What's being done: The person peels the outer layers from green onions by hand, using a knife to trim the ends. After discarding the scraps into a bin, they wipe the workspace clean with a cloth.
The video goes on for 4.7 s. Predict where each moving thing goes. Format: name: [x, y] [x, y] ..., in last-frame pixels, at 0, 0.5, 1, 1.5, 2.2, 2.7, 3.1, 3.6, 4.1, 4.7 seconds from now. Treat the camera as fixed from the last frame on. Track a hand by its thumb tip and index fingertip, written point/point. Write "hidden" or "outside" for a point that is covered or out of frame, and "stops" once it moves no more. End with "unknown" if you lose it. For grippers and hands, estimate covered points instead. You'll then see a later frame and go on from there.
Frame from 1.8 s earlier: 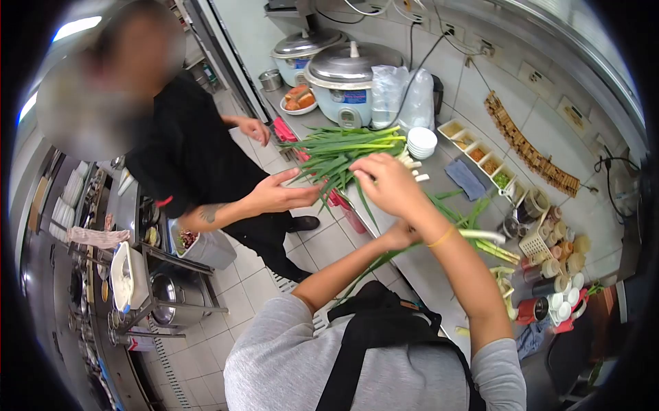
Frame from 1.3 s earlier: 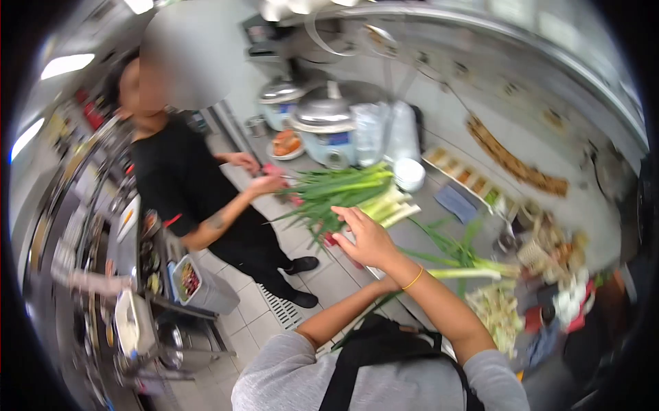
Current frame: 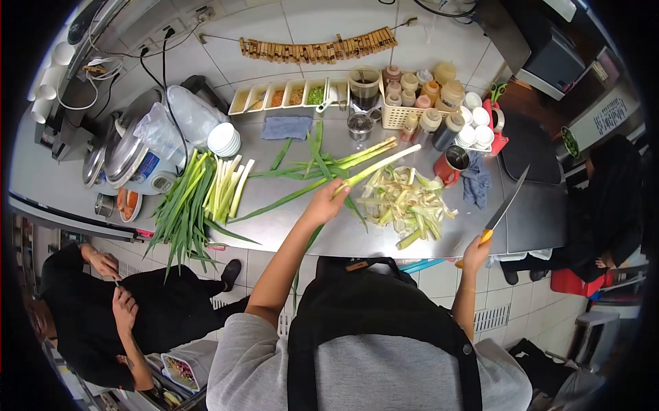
knife with orange handle: [502, 212] [371, 197] [367, 211] [366, 192] [467, 233] [490, 242] [490, 218] stops
green onion with leafy top: [348, 183] [350, 189] [324, 218] [179, 183] [192, 185] hidden hidden hidden hidden hidden
green onion with leafy top: [335, 162] [335, 162] [335, 162] [335, 162] [335, 162] [335, 162] [335, 162] [335, 162] [339, 154] [353, 174]
white onion stalk piece: hidden hidden hidden [383, 195] [383, 195] [389, 187] [256, 164] [238, 192] stops
left hand: [348, 187]/[350, 190] [353, 191]/[348, 186] [356, 203]/[352, 196] [201, 155]/[197, 150] [217, 164]/[211, 161] [374, 201]/[366, 198] [259, 189]/[254, 188] [277, 167]/[271, 162] [344, 157]/[343, 149] [353, 179]/[353, 172]
right hand: [479, 233]/[482, 232] [386, 233]/[395, 236] [366, 220]/[373, 223] [380, 237]/[384, 236] [451, 272]/[455, 268] [477, 255]/[488, 257] [478, 237]/[489, 237] [475, 238]/[496, 234] [421, 238]/[444, 223] [360, 173]/[360, 179]

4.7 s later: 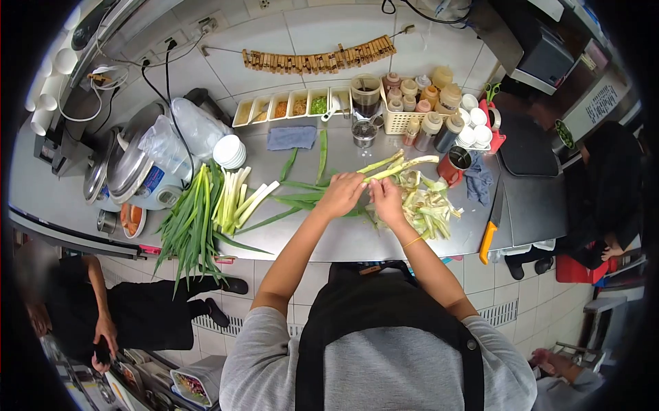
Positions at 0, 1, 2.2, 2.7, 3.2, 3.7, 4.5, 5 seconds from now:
green onion with leafy top: [362, 180] [336, 186] [358, 166] [353, 174] [355, 174] [328, 162] [320, 153] [325, 154]
left hand: [365, 183]/[364, 177] [284, 175]/[280, 171] [360, 164]/[360, 160] [351, 180]/[352, 176] [351, 179]/[356, 174] [326, 163]/[325, 156] [314, 154]/[313, 145] [318, 151]/[317, 146]
right hand: [370, 178]/[371, 183] [475, 219]/[471, 229] [390, 179]/[396, 160] [364, 174]/[362, 176] [365, 176]/[366, 176] [425, 145]/[426, 144] [441, 180]/[444, 181] [429, 159]/[425, 160]

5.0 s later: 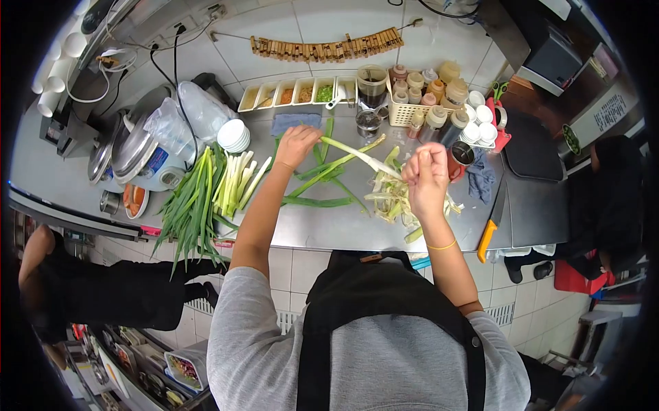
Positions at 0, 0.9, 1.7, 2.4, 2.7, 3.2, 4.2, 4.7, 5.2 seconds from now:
knife with orange handle: [495, 214] [495, 214] [496, 212] [386, 176] [351, 187] [356, 179] [497, 219] [491, 208] [491, 210]
green onion with leafy top: [325, 140] [239, 55] [300, 121] [324, 166] [322, 168] [241, 156] hidden hidden hidden
white onion stalk piece: hidden hidden hidden hidden hidden [371, 171] [371, 171] [260, 152] [263, 172]
long green onion leaf: [318, 202] [318, 202] [318, 202] [318, 202] [318, 202] [318, 202] [318, 202] [318, 202] [332, 212]
left hand: [319, 138]/[319, 132] [246, 59]/[247, 55] [302, 119]/[303, 119] [326, 166]/[322, 161] [323, 168]/[316, 167] [263, 136]/[257, 135] [354, 181]/[343, 180] [258, 178]/[254, 177] [327, 173]/[317, 167]
right hand: [428, 148]/[424, 148] [382, 193]/[385, 190] [481, 227]/[496, 233] [400, 221]/[404, 219] [372, 220]/[378, 222] [374, 212]/[379, 217] [483, 244]/[490, 247] [480, 234]/[493, 230] [370, 238]/[372, 230]

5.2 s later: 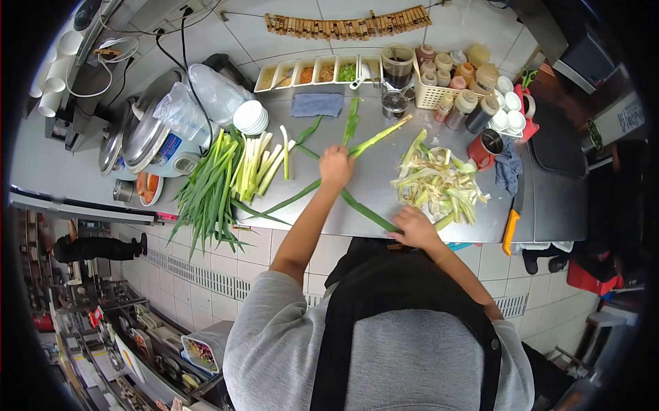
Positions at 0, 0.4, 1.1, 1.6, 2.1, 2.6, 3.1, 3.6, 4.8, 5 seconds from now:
long slender green onion: [348, 157] [348, 157] [348, 157] [354, 151] [377, 172] [328, 196] [287, 188] [377, 171] [314, 191] [359, 178]
long green onion leaf: [369, 213] [361, 204] [218, 166] hidden hidden hidden hidden hidden hidden hidden
left hand: [353, 157]/[342, 150] [367, 193]/[363, 203] [251, 138]/[233, 124] [369, 147]/[364, 139] [382, 174]/[376, 167] [325, 206]/[318, 198] [280, 193]/[280, 194] [375, 173]/[372, 173] [308, 185]/[310, 189] [348, 177]/[352, 182]
right hand: [397, 227]/[399, 219] [382, 226]/[385, 221] [381, 226]/[385, 223] [404, 220]/[407, 217] [411, 170]/[409, 162] [434, 139]/[434, 137] [400, 155]/[409, 147] [381, 164]/[385, 172] [383, 180]/[393, 169] [360, 171]/[356, 172]

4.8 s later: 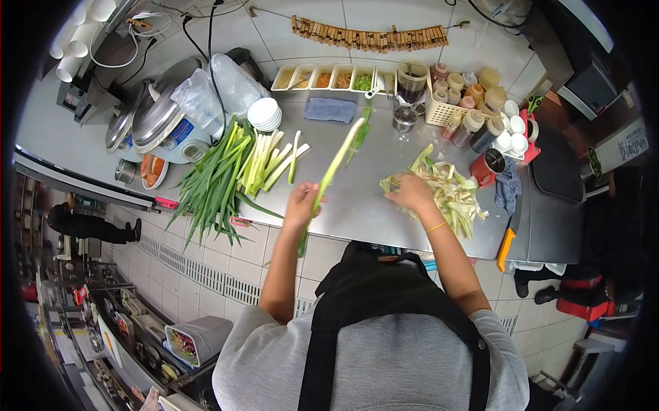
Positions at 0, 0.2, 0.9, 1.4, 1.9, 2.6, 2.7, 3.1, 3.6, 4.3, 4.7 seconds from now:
crumpled blue-grey cloth: [508, 187] [508, 187] [508, 187] [508, 187] [508, 187] [508, 187] [508, 187] [510, 180] [529, 199] [406, 202] [449, 219]
long slender green onion: [321, 190] [368, 182] [306, 201] [310, 195] [362, 206] [349, 199] [356, 199] [372, 200] [371, 201] [403, 217] [379, 239]
left hand: [317, 183]/[319, 187] [358, 178]/[361, 185] [302, 194]/[301, 201] [307, 198]/[310, 199] [356, 201]/[364, 214] [342, 196]/[352, 207] [350, 194]/[360, 205] [367, 194]/[375, 203] [365, 198]/[376, 201] [405, 201]/[404, 207] [371, 230]/[372, 249]
right hand: [389, 187]/[399, 178] [369, 175]/[365, 176] [435, 163]/[437, 163] [400, 174]/[410, 153] [410, 164]/[406, 174] [423, 179]/[430, 157] [428, 181]/[436, 164] [503, 193]/[517, 185] [542, 213]/[543, 207] [413, 204]/[416, 192] [456, 219]/[462, 208]

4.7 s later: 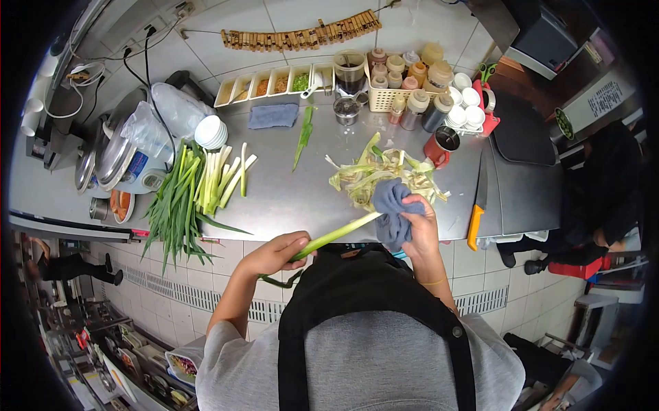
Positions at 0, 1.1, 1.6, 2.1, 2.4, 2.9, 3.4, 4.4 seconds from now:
knife with orange handle: [480, 199] [481, 201] [384, 193] [342, 197] [338, 191] [352, 199] [353, 201] [378, 202]
crumpled blue-grey cloth: [394, 211] [462, 164] stops
long slender green onion: [314, 245] [306, 208] [326, 187] [320, 187] [314, 214] [169, 180] [184, 178] hidden
white onion stalk piece: hidden hidden hidden hidden [359, 178] [359, 178] [359, 178] [263, 156]
left hand: [307, 236]/[313, 254] [303, 205]/[313, 205] [327, 189]/[328, 191] [322, 189]/[315, 186] [333, 198]/[328, 192] [178, 145]/[174, 146] [192, 157]/[190, 141] [261, 184]/[257, 184]
right hand: [399, 211]/[403, 198] [471, 216]/[479, 224] [401, 220]/[397, 230] [365, 224]/[373, 231] [357, 214]/[365, 221] [367, 221]/[372, 232] [375, 238]/[382, 244] [393, 241]/[396, 245]

